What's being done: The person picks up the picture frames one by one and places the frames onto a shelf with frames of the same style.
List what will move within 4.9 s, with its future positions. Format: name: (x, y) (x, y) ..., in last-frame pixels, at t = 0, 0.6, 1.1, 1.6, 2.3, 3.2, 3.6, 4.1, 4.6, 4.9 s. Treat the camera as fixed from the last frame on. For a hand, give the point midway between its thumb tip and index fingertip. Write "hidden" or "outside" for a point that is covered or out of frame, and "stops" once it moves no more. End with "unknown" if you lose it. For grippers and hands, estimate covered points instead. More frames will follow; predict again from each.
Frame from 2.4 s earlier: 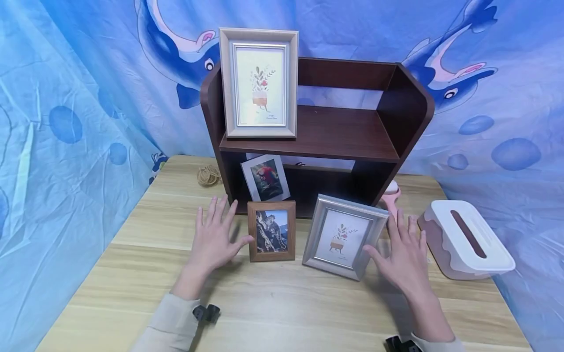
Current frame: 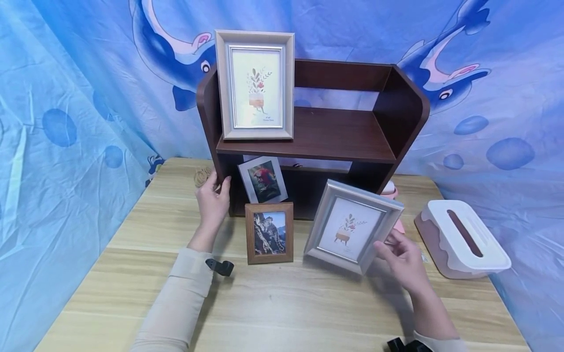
silver picture frame with plant print: (351, 228) (372, 204) (377, 177) (379, 147) (384, 89) (365, 92) stops
right hand: (373, 237) (397, 219) (405, 190) (412, 159) (408, 95) (375, 122) (376, 124) (374, 127) (377, 128) (384, 131)

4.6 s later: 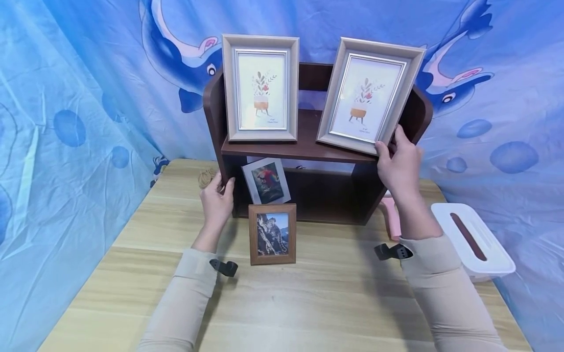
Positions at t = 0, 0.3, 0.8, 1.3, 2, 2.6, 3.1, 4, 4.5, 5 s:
small brown wooden photo frame: (272, 234) (272, 234) (272, 234) (272, 234) (272, 234) (272, 234) (273, 233) (280, 232) (296, 226) (310, 210)
left hand: (225, 174) (225, 174) (224, 174) (217, 183) (225, 211) (236, 220) (249, 231) (258, 229) (273, 220) (287, 205)
right hand: (380, 131) (387, 133) (399, 147) (412, 160) (384, 173) (380, 179) stops

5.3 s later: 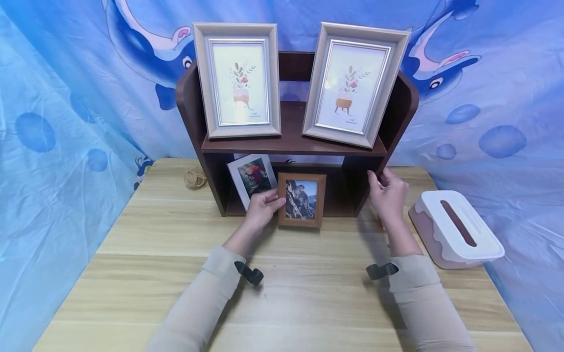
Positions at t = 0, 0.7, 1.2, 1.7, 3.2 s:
small brown wooden photo frame: (301, 199) (313, 188) (319, 182) (320, 179) (322, 179)
left hand: (279, 194) (291, 183) (296, 176) (298, 178) (293, 184)

